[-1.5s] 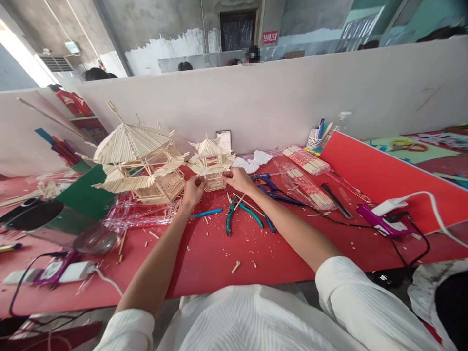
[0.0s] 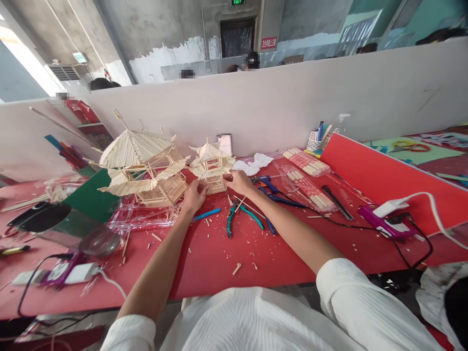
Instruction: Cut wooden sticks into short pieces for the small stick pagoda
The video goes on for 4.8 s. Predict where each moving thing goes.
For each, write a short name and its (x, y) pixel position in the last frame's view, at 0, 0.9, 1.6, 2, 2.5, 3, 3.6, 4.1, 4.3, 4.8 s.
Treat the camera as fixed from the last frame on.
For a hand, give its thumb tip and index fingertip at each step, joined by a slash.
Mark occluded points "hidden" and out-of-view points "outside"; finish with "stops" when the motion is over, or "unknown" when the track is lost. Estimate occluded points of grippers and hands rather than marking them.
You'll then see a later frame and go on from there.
blue hot glue gun: (265, 182) (265, 182) (265, 182) (262, 181) (259, 180) (256, 180) (258, 171) (259, 170) (251, 179) (245, 183)
right hand: (223, 181)/(223, 179) (223, 180)/(223, 180) (231, 182)/(227, 182) (246, 203)/(242, 200) (246, 199)/(244, 197) (263, 184)/(271, 180) (266, 183)/(265, 179) (258, 186)/(262, 187) (248, 188)/(244, 184) (240, 188)/(245, 188)

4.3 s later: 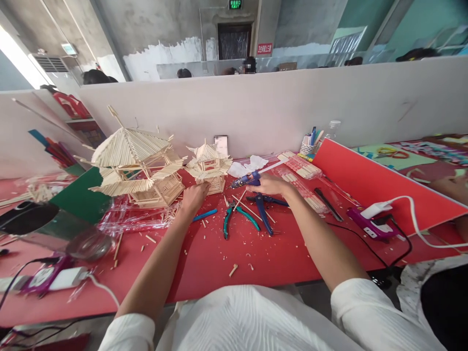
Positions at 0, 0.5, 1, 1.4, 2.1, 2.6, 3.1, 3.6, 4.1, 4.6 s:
blue hot glue gun: (249, 180) (242, 184) (238, 186) (238, 186) (256, 173) (257, 179) (261, 181) stops
thin wooden stick: (239, 200) (239, 200) (239, 200) (239, 200) (239, 200) (239, 200) (240, 202) (235, 203) (231, 194) (233, 188)
short wooden stick piece: hidden hidden hidden hidden hidden (215, 198) (216, 200) (219, 201) (216, 209) (216, 209)
left hand: (208, 187)/(209, 186) (208, 188)/(208, 186) (209, 187)/(209, 186) (208, 187)/(208, 185) (210, 193)/(212, 193) (209, 201)/(211, 203) (212, 204)/(213, 203) (215, 205)/(213, 208) (211, 209)/(211, 210) (205, 199)/(206, 202)
right hand: (245, 190)/(241, 185) (236, 189)/(241, 190) (233, 189)/(240, 189) (233, 190)/(240, 190) (256, 184)/(260, 182) (257, 185)/(262, 183) (247, 192)/(243, 191) (236, 200)/(236, 204) (234, 194)/(231, 196) (239, 189)/(232, 189)

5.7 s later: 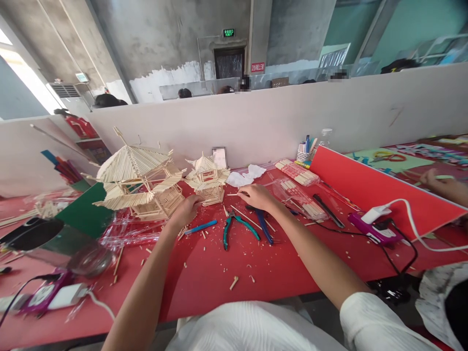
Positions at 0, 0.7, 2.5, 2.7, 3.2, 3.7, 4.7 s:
right hand: (239, 194)/(238, 197) (237, 198)/(235, 200) (240, 193)/(231, 191) (239, 194)/(231, 194) (235, 198)/(223, 198) (235, 196)/(224, 197) (236, 197)/(227, 197)

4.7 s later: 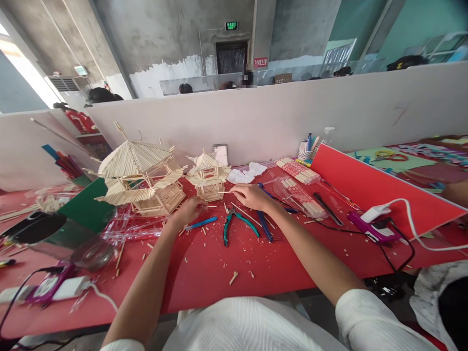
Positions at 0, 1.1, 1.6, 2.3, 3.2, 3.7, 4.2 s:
thin wooden stick: (226, 192) (223, 202) stops
left hand: (206, 207)/(208, 208) (219, 205)/(220, 200) (216, 204)/(219, 202) stops
right hand: (236, 194)/(228, 195) (230, 200)/(229, 202) stops

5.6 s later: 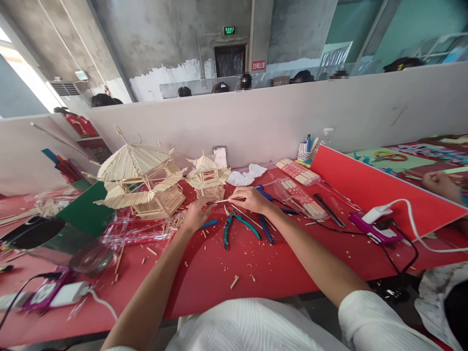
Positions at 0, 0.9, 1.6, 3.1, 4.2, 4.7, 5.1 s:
left hand: (215, 204)/(217, 202) (215, 204)/(218, 202) (214, 208)/(223, 202) (218, 211)/(225, 209) (212, 209)/(213, 213) (213, 208)/(210, 213) (213, 209)/(207, 215)
right hand: (230, 201)/(227, 202) (230, 202)/(227, 203) (227, 204)/(225, 205) (227, 209)/(225, 210) (245, 183)/(243, 186) (266, 197)/(265, 190) (262, 198)/(266, 193)

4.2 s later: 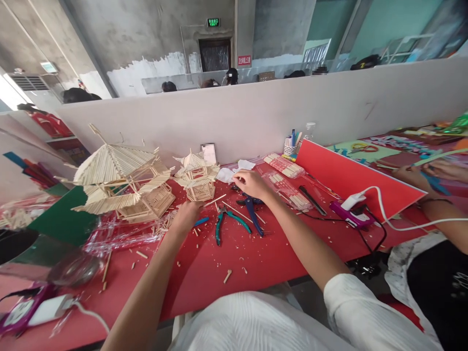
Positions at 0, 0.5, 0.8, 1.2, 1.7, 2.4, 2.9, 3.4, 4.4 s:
dark blue cutting pliers: (252, 208) (252, 208) (252, 208) (253, 207) (238, 199) (227, 201) stops
left hand: (203, 208)/(204, 212) (204, 207)/(201, 212) (204, 208)/(198, 214) (209, 209)/(201, 215) (217, 211)/(215, 208) stops
right hand: (235, 181)/(232, 184) (255, 193)/(255, 186) (251, 194)/(256, 189) (252, 219)/(258, 209) (240, 204)/(235, 202) (231, 202)/(225, 203) stops

